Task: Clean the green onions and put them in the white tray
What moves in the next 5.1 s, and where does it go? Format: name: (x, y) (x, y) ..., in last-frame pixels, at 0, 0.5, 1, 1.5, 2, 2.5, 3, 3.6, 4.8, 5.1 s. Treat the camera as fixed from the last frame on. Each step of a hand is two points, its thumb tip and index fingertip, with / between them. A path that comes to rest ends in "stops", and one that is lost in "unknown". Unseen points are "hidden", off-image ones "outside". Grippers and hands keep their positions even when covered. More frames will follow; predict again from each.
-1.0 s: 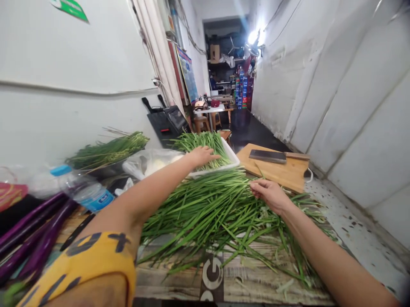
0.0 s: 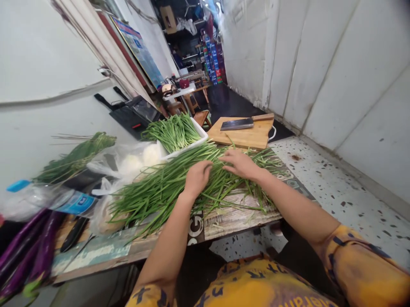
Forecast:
bunch of green onions: (200, 173) (198, 178) (186, 174) (197, 178) (197, 177) (197, 177) (197, 178) (194, 175) (194, 177) (198, 177)
left hand: (210, 167)/(213, 166) (210, 168)/(213, 170) (192, 160)/(193, 159) (212, 169)/(215, 171) (210, 168)/(212, 170) (212, 168)/(214, 172) (212, 171)/(213, 173) (206, 166)/(207, 168) (212, 165)/(212, 171) (214, 167)/(216, 171)
right hand: (225, 165)/(220, 160) (235, 145)/(241, 154) (215, 155)/(216, 158) (214, 168)/(213, 170) (219, 160)/(222, 156) (212, 164)/(214, 167) (220, 168)/(215, 162) (228, 147)/(239, 154) (228, 147)/(227, 153) (222, 162)/(222, 162)

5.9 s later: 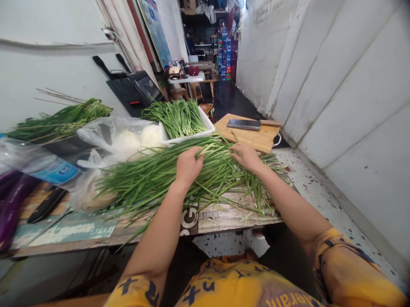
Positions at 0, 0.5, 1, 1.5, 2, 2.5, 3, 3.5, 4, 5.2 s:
bunch of green onions: (191, 162) (194, 165) (198, 167) (198, 169) (196, 165) (197, 166) (198, 167) (198, 168) (200, 167) (187, 155)
left hand: (205, 152)/(205, 153) (211, 157)/(213, 157) (217, 161)/(217, 161) (218, 163)/(216, 166) (213, 159)/(213, 160) unknown
right hand: (232, 154)/(230, 154) (232, 151)/(230, 151) (225, 155)/(224, 155) (237, 153)/(231, 148) (235, 148)/(241, 155) (229, 154)/(226, 154) (227, 153)/(225, 150) (237, 154)/(238, 159) (225, 152)/(224, 157) (213, 150)/(213, 149)

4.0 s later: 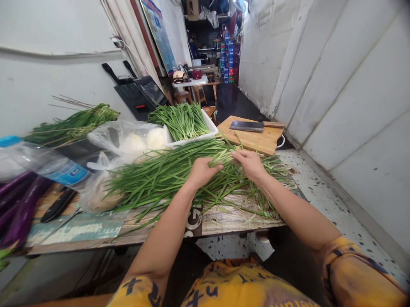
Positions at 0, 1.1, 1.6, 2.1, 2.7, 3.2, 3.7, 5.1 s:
bunch of green onions: (204, 169) (191, 157) (204, 167) (205, 169) (203, 169) (203, 167) stops
left hand: (222, 166)/(222, 163) (202, 149)/(202, 148) (223, 164)/(221, 167) (224, 166)/(220, 171) (218, 166)/(215, 169) (221, 164)/(220, 164) (215, 162)/(215, 164) (217, 161)/(215, 166)
right hand: (229, 154)/(227, 159) (217, 152)/(216, 151) (223, 163)/(222, 162) (224, 165)/(221, 166) (233, 161)/(229, 152) (226, 157)/(223, 159) (234, 152)/(234, 155) (226, 157)/(226, 157)

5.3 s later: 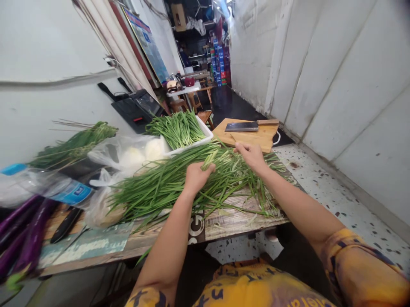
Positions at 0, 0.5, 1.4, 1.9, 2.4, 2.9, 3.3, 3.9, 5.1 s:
bunch of green onions: (200, 171) (201, 171) (202, 173) (192, 168) (187, 167) (200, 172) (199, 172) (198, 172) (192, 168)
left hand: (213, 165)/(213, 171) (213, 165)/(211, 171) (214, 168)/(214, 168) (202, 159)/(202, 157) (198, 156)/(197, 155) (213, 165)/(215, 163) (213, 166)/(212, 164) (212, 165)/(211, 167) (203, 158)/(204, 159)
right hand: (233, 144)/(232, 151) (225, 158)/(228, 163) (224, 159)/(225, 163) (230, 154)/(232, 158) (219, 157)/(219, 157) (226, 164)/(223, 164) (226, 160)/(223, 157) (236, 154)/(233, 151) (224, 162)/(223, 162)

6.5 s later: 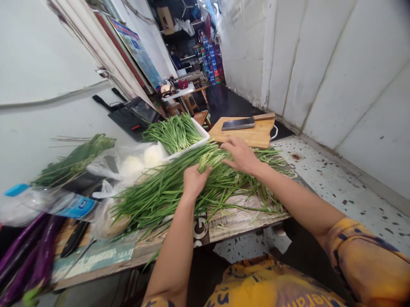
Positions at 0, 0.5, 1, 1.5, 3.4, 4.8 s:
bunch of green onions: (197, 174) (192, 174) (160, 144) (95, 84) outside (91, 161)
left hand: (211, 168)/(209, 166) (205, 165)/(202, 163) unknown
right hand: (223, 159)/(225, 155) (227, 143)/(233, 151) (218, 183)/(211, 175) (220, 166)/(221, 165) (207, 151)/(213, 159) (144, 180)/(133, 173)

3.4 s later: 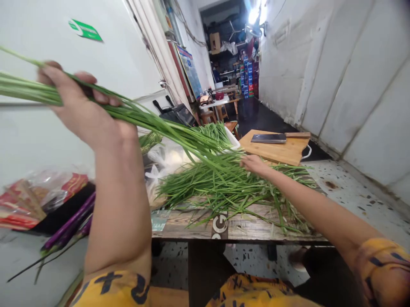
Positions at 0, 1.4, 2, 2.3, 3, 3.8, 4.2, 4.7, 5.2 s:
bunch of green onions: (122, 111) (167, 148) (172, 148) (158, 144) (171, 182) (204, 182) (216, 182) (218, 185) (201, 174)
left hand: (36, 65)/(64, 66) (141, 106)/(153, 117) (137, 109)/(147, 115) (119, 109)/(130, 113) (192, 172)/(189, 179) unknown
right hand: (238, 157)/(241, 166) (192, 169)/(186, 162) (212, 153)/(209, 163) (224, 171)/(221, 174) (231, 176)/(229, 178) (243, 174)/(243, 174) (239, 174)/(238, 174) (249, 170)/(250, 175) (238, 161)/(238, 163)

